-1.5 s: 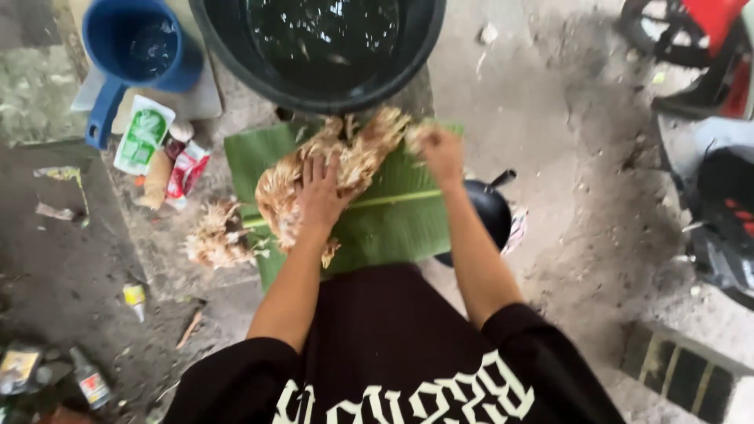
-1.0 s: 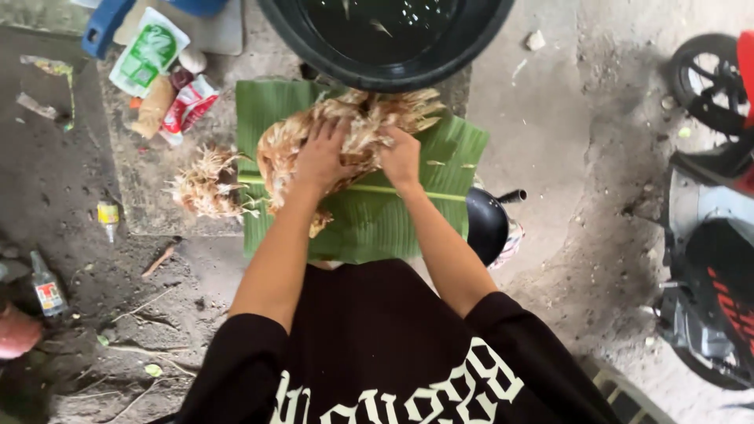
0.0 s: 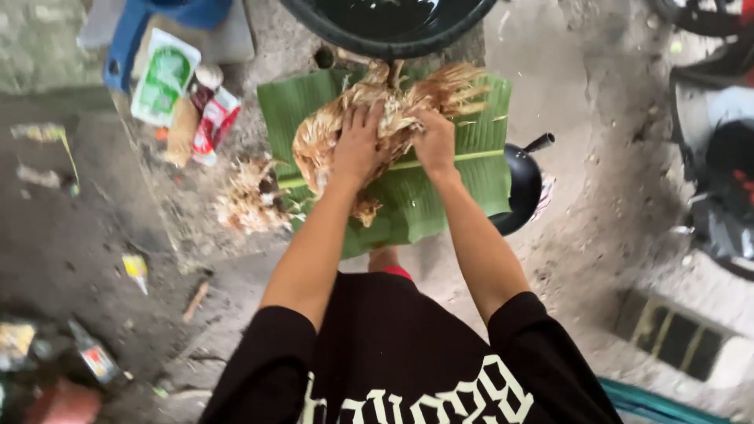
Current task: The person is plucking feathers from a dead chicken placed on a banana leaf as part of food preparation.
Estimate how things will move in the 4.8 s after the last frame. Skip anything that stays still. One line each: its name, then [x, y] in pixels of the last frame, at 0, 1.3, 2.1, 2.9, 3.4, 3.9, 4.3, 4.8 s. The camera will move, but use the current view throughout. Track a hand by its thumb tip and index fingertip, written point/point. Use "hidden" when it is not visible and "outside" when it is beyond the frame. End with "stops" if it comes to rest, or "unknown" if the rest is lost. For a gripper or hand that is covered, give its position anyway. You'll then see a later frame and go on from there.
brown feathered chicken: [365, 132] [350, 127] [342, 131] [345, 137] [350, 150] [350, 150] [353, 149] [339, 150]
handful of pale feathers: hidden [453, 117] hidden hidden [448, 109] [433, 111] [422, 112] [366, 120]
left hand: [388, 151]/[380, 107] [349, 182]/[344, 120] [361, 167]/[336, 115] [366, 195]/[365, 153] [364, 196]/[371, 160] [386, 173]/[371, 143] [386, 170]/[380, 151] [375, 148]/[342, 120]
right hand: [417, 131]/[410, 114] [460, 121]/[455, 119] [379, 154]/[373, 134] [381, 152]/[385, 130] [444, 106]/[453, 97] [390, 148]/[390, 136] [408, 134]/[407, 127] [379, 101]/[367, 93]

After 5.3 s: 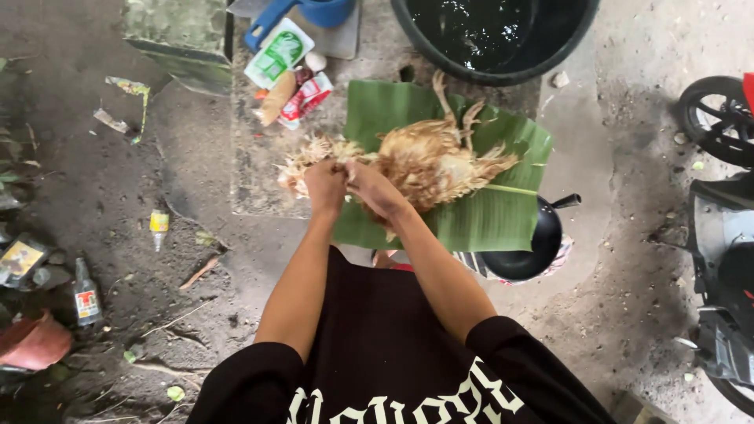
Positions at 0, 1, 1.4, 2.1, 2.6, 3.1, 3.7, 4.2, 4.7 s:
brown feathered chicken: [430, 165] [430, 165] [430, 165] [436, 166] [451, 169] [443, 146] [441, 154] [436, 158] [436, 160]
left hand: [340, 172]/[343, 167] [303, 173]/[304, 162] [322, 167]/[318, 165] [414, 208]/[430, 183] [412, 191]/[427, 175] [423, 187]/[419, 143] [426, 203]/[415, 154] [439, 207]/[417, 152] [427, 202]/[414, 159]
right hand: [357, 167]/[345, 164] [322, 173]/[329, 158] [331, 182]/[335, 154] [434, 201]/[438, 196] [450, 190]/[450, 190] [436, 177]/[449, 157] [470, 180]/[472, 171] [470, 170]/[476, 160] [514, 155]/[512, 157]

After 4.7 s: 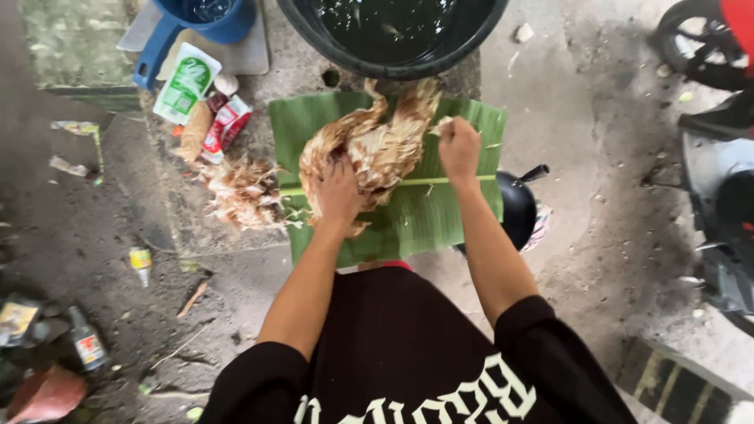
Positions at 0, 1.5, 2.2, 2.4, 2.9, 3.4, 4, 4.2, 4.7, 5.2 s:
brown feathered chicken: [362, 153] [366, 163] [369, 164] [367, 160] [373, 159] [371, 164] [375, 161] [369, 160] [359, 166] [359, 166]
handful of pale feathers: [442, 126] [472, 129] [432, 123] [439, 124] [455, 127] [467, 121] [481, 113] [431, 133] [283, 193] hidden
left hand: [369, 195]/[343, 155] [403, 176]/[383, 142] [404, 185]/[389, 146] [407, 189]/[397, 151] [408, 189]/[395, 154] [406, 192]/[398, 160] [405, 186]/[387, 154] [403, 182]/[383, 144] [275, 198]/[280, 181] [254, 194]/[253, 189]
right hand: [443, 125]/[442, 128] [466, 131]/[471, 125] [433, 131]/[439, 127] [406, 149]/[416, 132] [452, 136]/[457, 133] [429, 152]/[428, 143] [478, 125]/[478, 123] [417, 143]/[428, 120] [281, 198]/[277, 179] [276, 201]/[276, 199]

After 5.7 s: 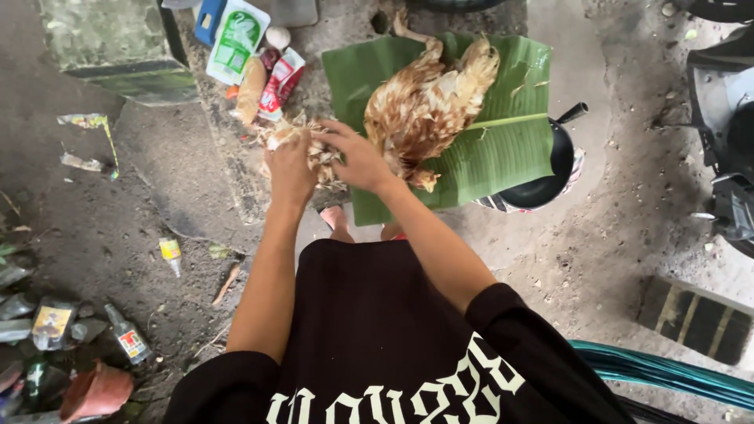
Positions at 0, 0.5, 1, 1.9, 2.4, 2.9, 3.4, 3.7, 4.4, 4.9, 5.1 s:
brown feathered chicken: [422, 108] [400, 102] [418, 94] [421, 97] [414, 106] [418, 111] [421, 108] [419, 109] [425, 108] [419, 107] [418, 104]
left hand: [318, 165]/[308, 132] [412, 175]/[387, 174] [384, 127]/[394, 137] [396, 169]/[389, 153] [396, 183]/[395, 162] [385, 177]/[394, 189] [393, 190]/[395, 193] [396, 200]/[393, 193] [393, 197]/[396, 185] [393, 207]/[386, 194] [394, 207]/[388, 192]
right hand: [336, 160]/[319, 138] [404, 163]/[393, 165] [412, 127]/[402, 111] [411, 145]/[411, 142] [407, 153]/[407, 147] [393, 178]/[397, 168] [428, 158]/[425, 148] [397, 173]/[397, 164] [408, 161]/[410, 157] [384, 181]/[388, 164] [388, 178]/[385, 162]

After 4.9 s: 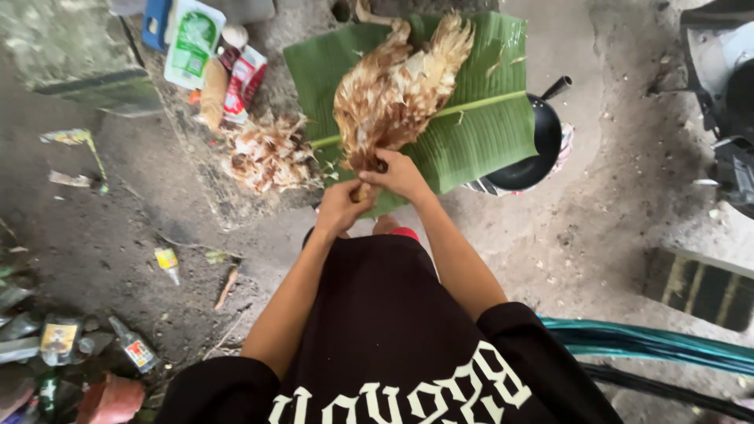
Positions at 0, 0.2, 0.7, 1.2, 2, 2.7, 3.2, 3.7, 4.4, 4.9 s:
brown feathered chicken: [389, 97] [389, 93] [382, 87] [378, 84] [383, 77] [393, 74] [426, 62] [396, 80] [417, 85] [409, 86]
left hand: [373, 202]/[367, 188] [375, 201]/[369, 186] [365, 193]/[351, 180] [376, 172]/[369, 172] [375, 132]/[360, 143] [418, 132]/[415, 126] [366, 126]/[374, 127] [368, 157]/[346, 146] [381, 155]/[387, 152] [378, 161]/[382, 159]
right hand: [362, 175]/[367, 158] [367, 172]/[364, 155] [390, 140]/[381, 121] [378, 145]/[372, 139] [380, 108]/[381, 99] [418, 102]/[394, 88] [430, 89]/[452, 82] [400, 120]/[405, 119] [399, 142]/[392, 123] [391, 132]/[401, 112]

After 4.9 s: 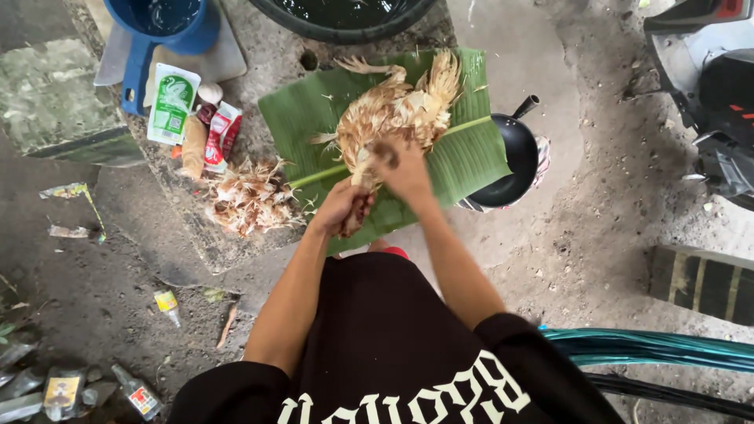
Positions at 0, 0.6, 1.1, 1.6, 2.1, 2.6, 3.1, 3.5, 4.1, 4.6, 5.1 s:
left hand: [366, 189]/[371, 187] [367, 192]/[371, 191] [365, 188]/[368, 188] [368, 191]/[372, 189] [365, 169]/[356, 174] [360, 174]/[357, 189] [359, 173]/[355, 189] [376, 165]/[360, 132] [394, 158]/[378, 132] [398, 159]/[383, 140] [401, 154]/[387, 140]
right hand: [376, 162]/[384, 142] [422, 121]/[426, 116] [385, 150]/[382, 137] [413, 121]/[415, 116] [401, 156]/[397, 140] [393, 139]/[407, 114] [436, 111]/[437, 105] [376, 152]/[382, 127] [421, 122]/[423, 112] [479, 102]/[473, 99] [427, 128]/[421, 114]

